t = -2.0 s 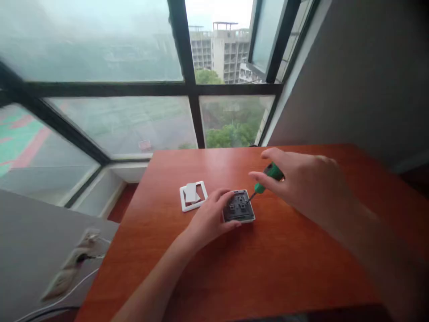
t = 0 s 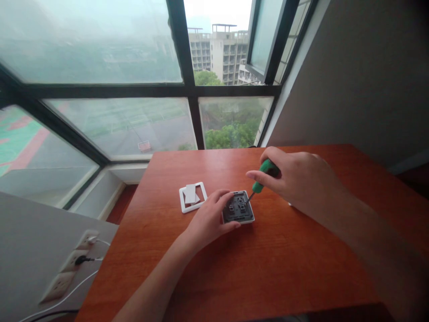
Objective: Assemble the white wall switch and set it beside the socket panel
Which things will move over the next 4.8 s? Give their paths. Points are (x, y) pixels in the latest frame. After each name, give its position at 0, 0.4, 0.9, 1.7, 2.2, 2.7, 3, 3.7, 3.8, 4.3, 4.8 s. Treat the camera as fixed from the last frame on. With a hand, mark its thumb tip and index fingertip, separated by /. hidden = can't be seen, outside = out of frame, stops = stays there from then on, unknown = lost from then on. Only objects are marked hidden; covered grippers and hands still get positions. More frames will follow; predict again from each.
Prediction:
green-handled screwdriver: (261, 181) (261, 181) (262, 182) (262, 183) (263, 183) (260, 181) (259, 184) (267, 180) (268, 180) (260, 187) (265, 196)
left hand: (239, 226)/(239, 195) (239, 226)/(239, 195) (238, 226)/(238, 195) (238, 226)/(237, 195) (239, 227)/(238, 195) (239, 227)/(238, 195) (238, 226)/(238, 195) (237, 226)/(237, 195) (237, 226)/(237, 195) (203, 198)/(202, 180) (191, 202)/(194, 186)
right hand: (251, 172)/(266, 167) (257, 177)/(259, 162) (268, 179)/(260, 168) (267, 182)/(258, 170) (253, 176)/(277, 170) (257, 180)/(261, 171) (251, 179)/(271, 173) unknown

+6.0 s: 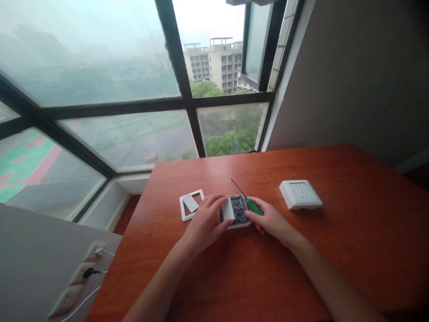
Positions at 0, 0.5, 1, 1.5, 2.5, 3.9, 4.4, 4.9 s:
left hand: (230, 220)/(231, 201) (228, 212)/(231, 198) (229, 212)/(232, 199) (230, 219)/(232, 200) (232, 221)/(234, 201) (228, 223)/(234, 212) (196, 209)/(196, 197) (198, 210)/(200, 200)

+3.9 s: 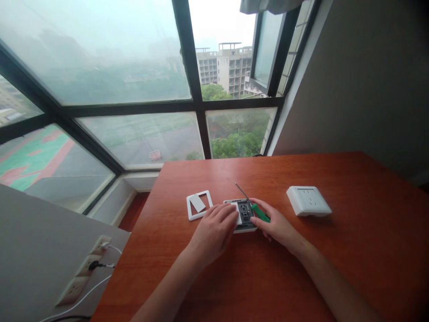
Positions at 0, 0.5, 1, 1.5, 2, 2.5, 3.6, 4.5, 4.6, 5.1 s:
green-handled screwdriver: (255, 207) (255, 207) (255, 207) (254, 207) (256, 207) (255, 206) (257, 204) (250, 196) (250, 195) (258, 198)
white rocker button: (198, 203) (200, 205) (205, 206) (205, 206) (245, 213) stops
white square switch frame: (200, 205) (200, 205) (200, 205) (200, 205) (200, 205) (200, 205) (200, 205) (204, 209) (203, 207) (243, 213)
left hand: (234, 224)/(241, 214) (203, 209)/(202, 197) (204, 210)/(206, 200) (207, 209)/(209, 198) (247, 223)/(253, 205) (249, 222)/(252, 206) (228, 211)/(229, 197) (209, 219)/(209, 199) (208, 216)/(208, 197) (247, 230)/(244, 201)
right hand: (251, 218)/(250, 201) (252, 218)/(250, 200) (252, 218)/(250, 200) (252, 218)/(249, 201) (252, 215)/(249, 201) (252, 214)/(249, 201) (252, 211)/(250, 202) (243, 203)/(245, 199) (243, 203)/(246, 199) (253, 200)/(252, 202)

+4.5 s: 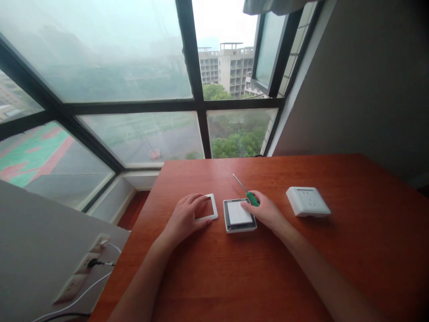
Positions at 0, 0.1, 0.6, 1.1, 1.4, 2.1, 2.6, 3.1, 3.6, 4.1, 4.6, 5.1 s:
green-handled screwdriver: (250, 196) (250, 195) (258, 198) (256, 201) stops
white square switch frame: (205, 208) (204, 206) (243, 213) (243, 212) (242, 213) stops
left hand: (209, 219)/(209, 198) (208, 215)/(208, 196) (246, 229)/(244, 201) (247, 232)/(244, 203) (245, 231)/(243, 202) (233, 221)/(230, 198) (237, 237)/(232, 200) (237, 237)/(232, 200) (237, 236)/(231, 199) (236, 234)/(230, 198) (236, 233)/(231, 199) (236, 238)/(230, 200)
right hand: (243, 203)/(245, 199) (243, 203)/(245, 199) (253, 201)/(252, 203) (252, 209)/(250, 202) stops

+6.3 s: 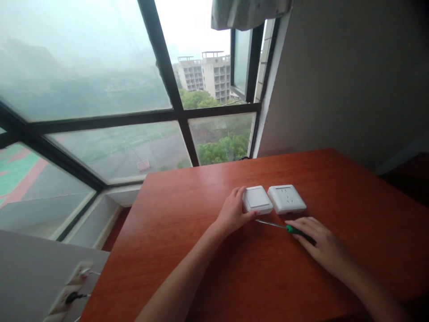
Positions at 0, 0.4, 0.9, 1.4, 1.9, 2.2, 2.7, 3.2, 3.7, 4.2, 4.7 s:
green-handled screwdriver: (290, 229) (284, 226) (281, 220) (286, 222) stops
white switch base with dark mechanism: (257, 200) (264, 198) stops
white rocker button: (253, 198) (259, 196) (262, 197) stops
white rocker button: (262, 197) (269, 195) stops
white square switch frame: (257, 199) (264, 197) stops
left hand: (258, 214)/(249, 188) (264, 212)/(256, 187) (267, 214)/(256, 186) (229, 221)/(232, 223) (226, 227)/(230, 228) stops
right hand: (295, 233)/(285, 224) (292, 227)/(278, 220) (290, 223)/(277, 218) (234, 219)/(231, 224) (228, 222)/(229, 228) (228, 223)/(230, 229) stops

